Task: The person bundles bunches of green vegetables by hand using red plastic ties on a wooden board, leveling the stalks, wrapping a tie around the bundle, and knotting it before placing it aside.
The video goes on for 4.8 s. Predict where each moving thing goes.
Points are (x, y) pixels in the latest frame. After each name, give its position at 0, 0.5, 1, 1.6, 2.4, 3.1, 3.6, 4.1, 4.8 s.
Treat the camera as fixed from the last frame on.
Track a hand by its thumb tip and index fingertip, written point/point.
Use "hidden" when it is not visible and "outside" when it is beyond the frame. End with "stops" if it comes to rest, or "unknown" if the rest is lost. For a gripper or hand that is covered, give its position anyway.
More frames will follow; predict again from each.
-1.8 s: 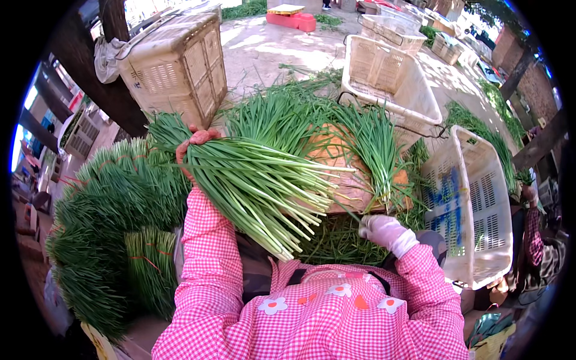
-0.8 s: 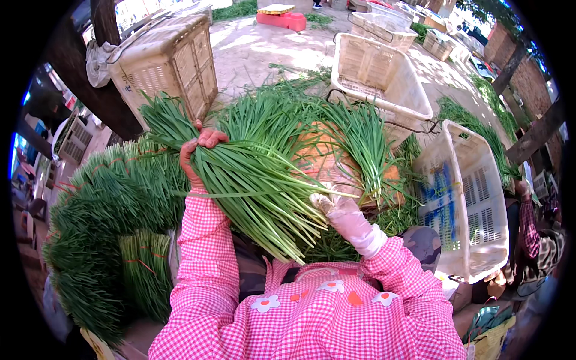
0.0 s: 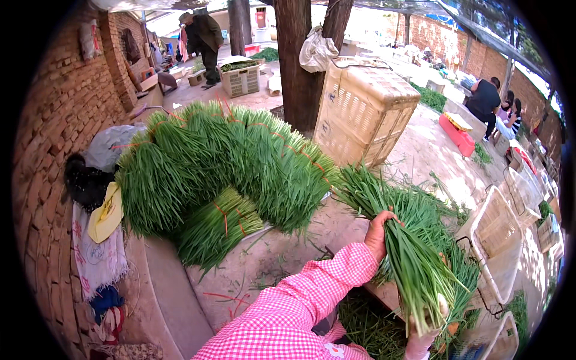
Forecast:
bunch of green chives: (407, 252) (398, 246) (393, 242) (395, 240) (386, 245) (384, 247) (381, 256) (379, 251) (374, 267)
left hand: (390, 212)/(393, 210) (370, 202)/(378, 206) (364, 202)/(375, 201) (362, 200)/(372, 201) (347, 210)/(360, 209) (345, 213)/(358, 213) (353, 217)/(369, 217) (343, 212)/(357, 212) (349, 214)/(356, 210)
right hand: (419, 309)/(442, 297) (481, 278)/(478, 276) (445, 286)/(453, 281) (436, 312)/(433, 312) (418, 340)/(420, 337) (441, 309)/(435, 308) (431, 291)/(435, 280) (472, 327)/(471, 324) (422, 308)/(426, 296)

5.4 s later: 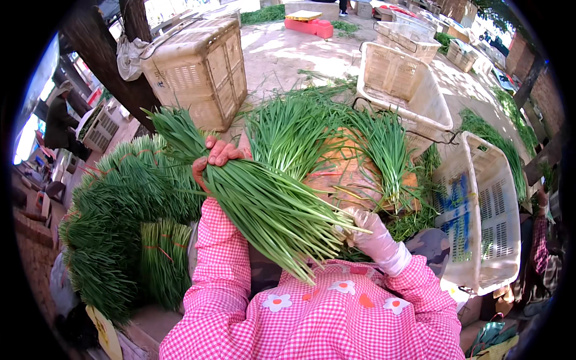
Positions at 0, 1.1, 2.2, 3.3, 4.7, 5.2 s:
bunch of green chives: (256, 198) (233, 197) (357, 148) (337, 173) (344, 182) (339, 175)
left hand: (201, 162)/(207, 148) (175, 150)/(181, 134) (382, 119)/(379, 118) (336, 214)/(351, 216) (336, 223)/(341, 224) (339, 224)/(340, 225)
right hand: (339, 226)/(337, 224) (352, 205)/(347, 201) (342, 172)/(338, 147) (363, 173)/(362, 172) (349, 227)/(343, 225) (352, 225)/(348, 227)

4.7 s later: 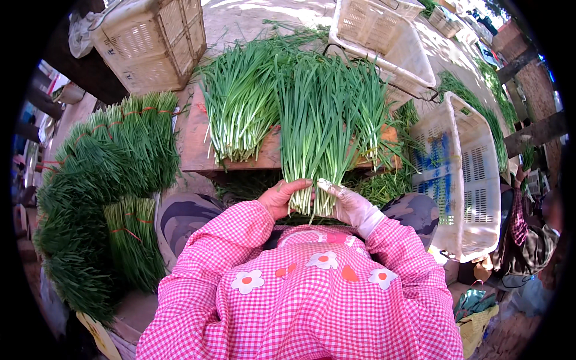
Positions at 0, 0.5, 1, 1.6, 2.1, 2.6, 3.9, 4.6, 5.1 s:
bunch of green chives: (315, 135) (310, 127) (319, 109) (325, 119) (316, 122) (314, 118) (317, 123) (316, 122) (339, 120)
left hand: (307, 182)/(313, 182) (311, 183)/(312, 183) (314, 180)/(309, 180) (312, 175)/(311, 178) (311, 176)/(311, 177) (309, 178)/(313, 177) (315, 198)/(319, 189) (321, 192)/(321, 187) (308, 181)/(288, 149)
right hand: (323, 186)/(315, 184) (326, 184)/(321, 186) (371, 157)/(358, 159) (318, 155)/(318, 146) (313, 169)/(312, 167) (321, 167)/(316, 167) (336, 142)/(342, 140) (402, 176)/(398, 157) (296, 183)/(289, 177)

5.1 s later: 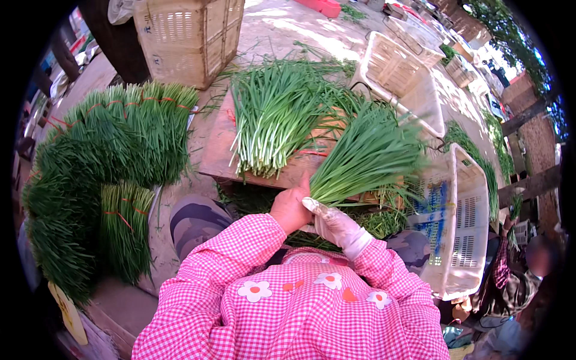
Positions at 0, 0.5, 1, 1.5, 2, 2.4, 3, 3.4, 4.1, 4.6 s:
bunch of green chives: (360, 157) (350, 157) (362, 163) (362, 127) (279, 103) (269, 102) (272, 109) (274, 111) stops
pile of trimmed green chives: (273, 119) (273, 119) (273, 119) (278, 113) (245, 133) hidden hidden hidden hidden hidden
left hand: (319, 208)/(306, 175) (321, 224)/(310, 188) (324, 209)/(320, 178) (279, 137)/(266, 103) (256, 125)/(256, 108) (266, 125)/(244, 110) (275, 136)/(241, 105) stops
right hand: (314, 209)/(304, 201) (313, 202)/(308, 197) (343, 205)/(329, 198) (351, 169)/(329, 156) (286, 126)/(267, 133) (249, 125)/(236, 136) (288, 135)/(284, 137) (331, 141)/(328, 134) (343, 135)/(342, 125) (317, 146)/(318, 137)

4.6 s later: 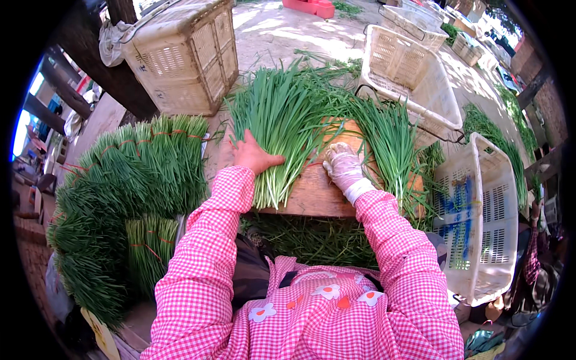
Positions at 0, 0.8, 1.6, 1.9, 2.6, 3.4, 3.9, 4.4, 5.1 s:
bunch of green chives: (279, 130) (270, 128) (265, 131) (271, 131) (276, 131) (281, 127) (285, 130) (278, 129) (295, 140)
red plastic tie: (315, 163) hidden hidden hidden hidden hidden hidden (252, 149) (237, 160)
left hand: (280, 161)/(242, 130) (239, 118)/(244, 122) (234, 154)/(236, 156) (238, 139)/(239, 141) (250, 133)/(250, 134) (278, 180)/(253, 142) (253, 187)/(239, 146) (263, 182)/(239, 147) (272, 192)/(253, 157)
right hand: (327, 161)/(327, 152) (281, 159)/(254, 149) (290, 164)/(262, 150) (293, 167)/(268, 147) (288, 170)/(267, 148) (311, 177)/(308, 171) (280, 168)/(273, 172) (260, 166)/(261, 157) (256, 162)/(255, 164)

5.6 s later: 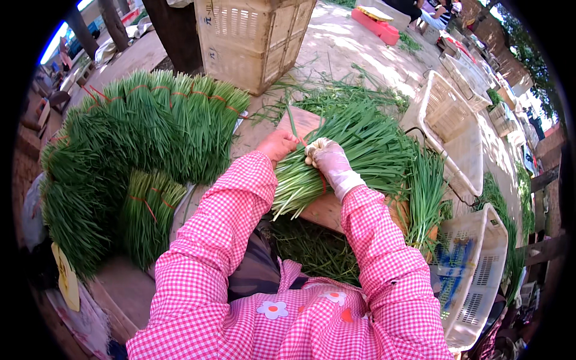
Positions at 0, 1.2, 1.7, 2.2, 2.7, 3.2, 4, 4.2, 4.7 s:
bunch of green chives: (347, 151) (344, 151) (349, 148) (347, 151) (349, 153) (344, 165) (347, 163) (347, 163) (360, 147)
red plastic tie: (304, 144) (303, 149) (314, 162) (323, 182) (313, 161) (324, 179) (323, 179) (323, 179) (320, 156)
left hand: (300, 149)/(302, 147) (301, 146)/(303, 143) (300, 143)/(301, 138) (303, 148)/(304, 143) (318, 194)/(300, 152) (295, 158)/(276, 125) (267, 229)/(268, 224) (276, 256)/(293, 233) (314, 175)/(316, 126)
right hand: (307, 150)/(307, 153) (305, 159)/(309, 153) (314, 150)/(320, 122) (307, 156)/(305, 158) (326, 166)/(317, 162) (333, 210)/(334, 203) (315, 263)/(310, 256) (324, 268)/(321, 262) (320, 268)/(316, 260)

